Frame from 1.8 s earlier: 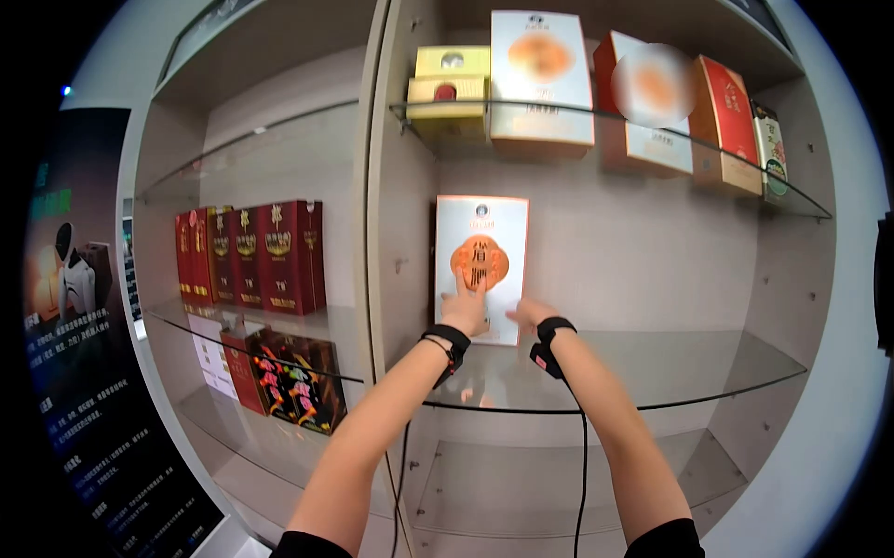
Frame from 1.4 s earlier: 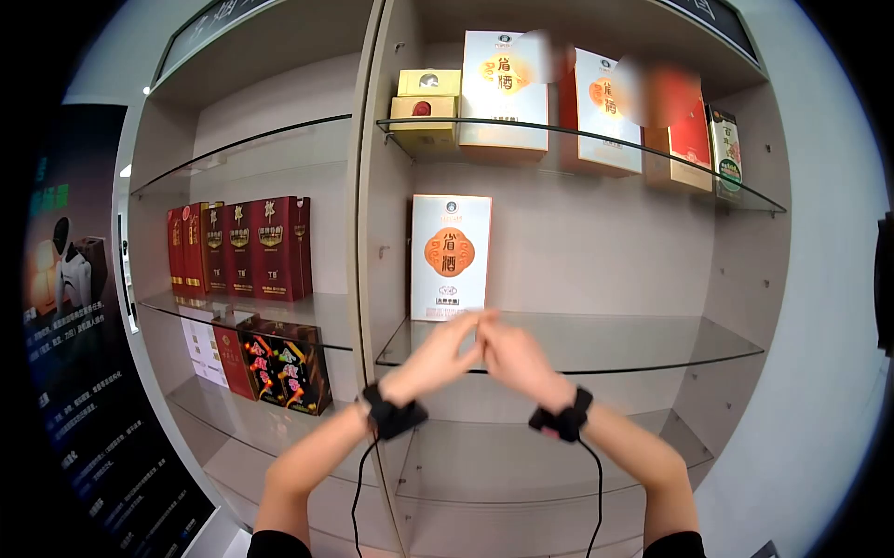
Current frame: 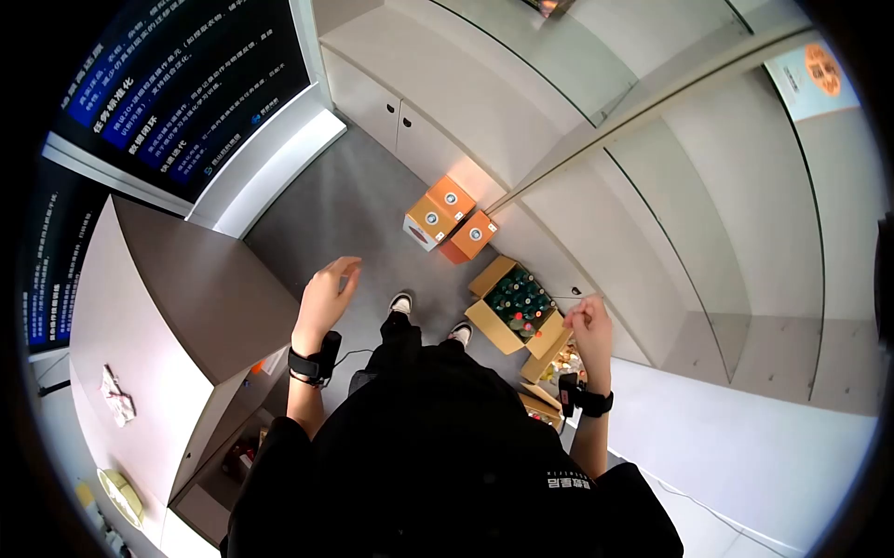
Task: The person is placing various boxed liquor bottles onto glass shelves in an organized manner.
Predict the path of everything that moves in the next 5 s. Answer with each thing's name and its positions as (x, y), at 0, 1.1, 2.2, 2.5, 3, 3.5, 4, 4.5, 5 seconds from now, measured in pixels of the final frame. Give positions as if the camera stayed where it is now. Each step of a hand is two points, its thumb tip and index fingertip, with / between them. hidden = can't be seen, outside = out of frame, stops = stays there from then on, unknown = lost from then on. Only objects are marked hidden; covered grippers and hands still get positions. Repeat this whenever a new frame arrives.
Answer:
white and orange liquor box: (468, 237) (468, 237) (468, 232) (467, 231) (470, 234) (482, 238) (504, 213) (511, 209) (578, 226)
left hand: (356, 269)/(357, 255) (379, 345)/(380, 337) (373, 339)/(373, 330) (374, 337)/(373, 327) (378, 333)/(376, 325) (410, 292)/(405, 274) (468, 294)/(491, 245) (471, 247)/(533, 223) (530, 203)/(536, 113)
right hand: (578, 308)/(578, 306) (457, 232)/(479, 236) (455, 227)/(483, 235) (457, 225)/(487, 235) (461, 232)/(488, 235) (494, 263)/(518, 228) (570, 247)/(561, 248) (590, 244)/(552, 250) (599, 285)/(596, 250)

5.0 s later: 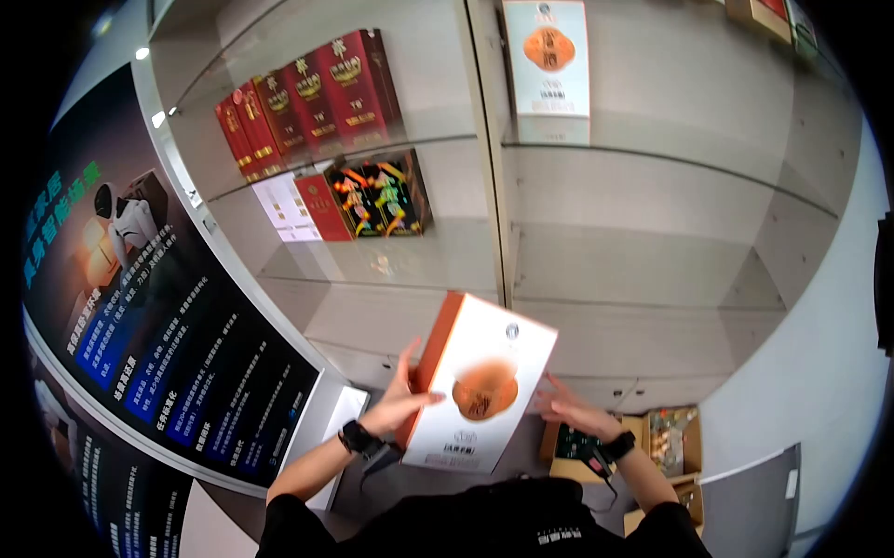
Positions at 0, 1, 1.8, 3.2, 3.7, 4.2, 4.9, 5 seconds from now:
white and orange liquor box: (478, 385) (579, 277) (633, 72) (606, 67) (616, 66) (631, 73) stops
left hand: (443, 394)/(419, 338) (542, 295)/(526, 241) (638, 65)/(613, 47) (593, 83)/(569, 83) (601, 139)/(596, 137) unknown
right hand: (549, 398)/(546, 373) (632, 305)/(634, 257) (697, 87)/(697, 53) (645, 74)/(655, 80) (654, 74)/(657, 66) unknown

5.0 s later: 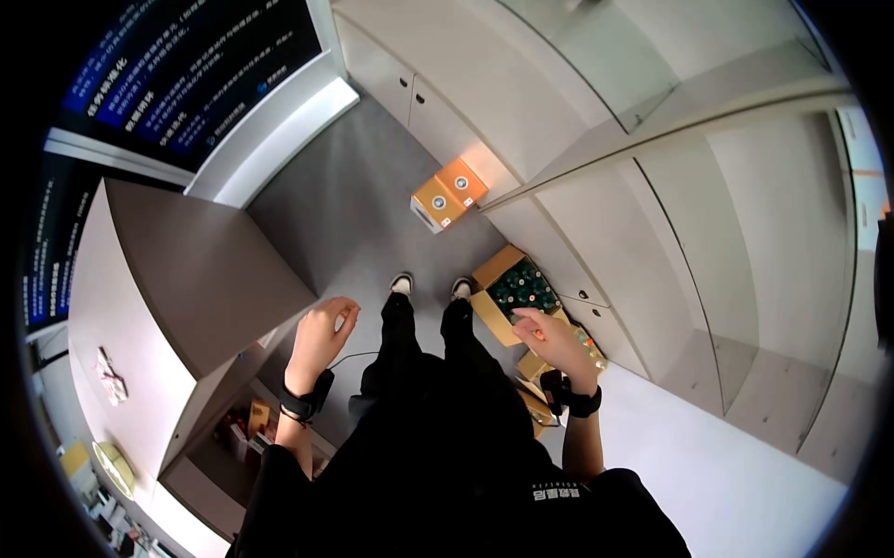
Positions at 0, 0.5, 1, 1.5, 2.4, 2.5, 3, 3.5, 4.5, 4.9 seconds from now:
white liquor box with gold top: (434, 206) (434, 206) (434, 206) (434, 204) (423, 216) (425, 213) (431, 200) (431, 201) (439, 207) (508, 263)
left hand: (357, 308)/(356, 304) (379, 317)/(380, 311) (358, 328)/(361, 326) (358, 328)/(360, 325) (366, 313)/(368, 311) (366, 313)/(368, 310) (368, 308)/(370, 305) (368, 304)/(371, 301) (374, 309)/(368, 292) (456, 306)/(453, 204)
right hand: (512, 327)/(514, 308) (438, 266)/(439, 271) (434, 216)/(447, 206) (421, 231)/(435, 204) (422, 236)/(421, 229) (420, 231)/(422, 217) (419, 210)/(442, 185) (424, 210)/(442, 187) (449, 227)/(450, 186) (555, 312)/(529, 223)

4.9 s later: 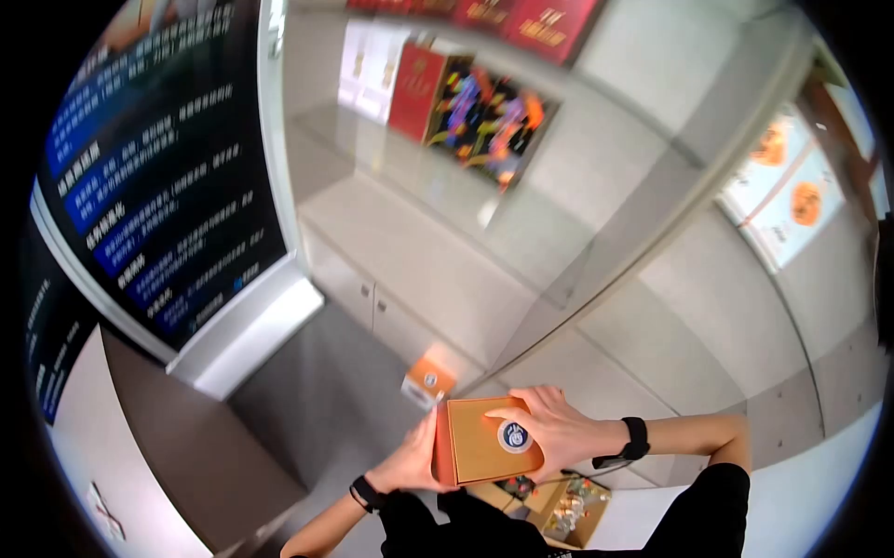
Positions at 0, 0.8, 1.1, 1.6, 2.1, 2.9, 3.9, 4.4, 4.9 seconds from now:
white liquor box with gold top: (487, 439) (525, 469) (546, 462) (811, 412) (863, 301) (836, 282) (829, 277) (818, 257) (817, 256)
left hand: (454, 481)/(435, 404) (492, 461)/(484, 421) (517, 458)/(511, 411) (774, 420)/(808, 338) (856, 283)/(859, 227) (831, 263)/(817, 246) (828, 266)/(816, 244) (808, 247)/(798, 234) (805, 246)/(800, 237)
right hand: (533, 462)/(496, 409) (567, 473)/(549, 442) (573, 477)/(573, 436) (803, 454)/(827, 395) (875, 337)/(881, 300) (843, 296)/(857, 289) (819, 292)/(853, 276) (808, 276)/(840, 256) (805, 280)/(838, 259)

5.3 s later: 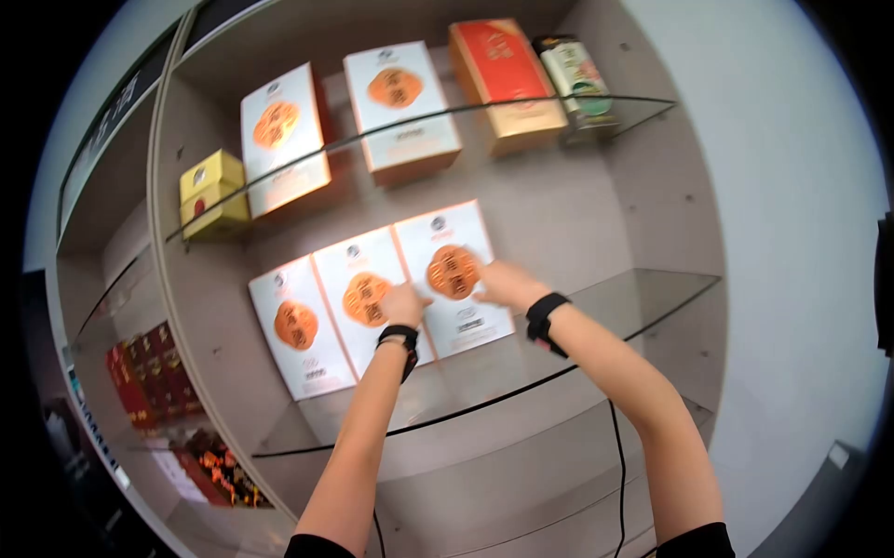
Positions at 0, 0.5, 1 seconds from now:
left hand: (430, 300)/(409, 296) (415, 373)/(406, 377) outside
right hand: (475, 294)/(463, 245) outside/(545, 551) outside

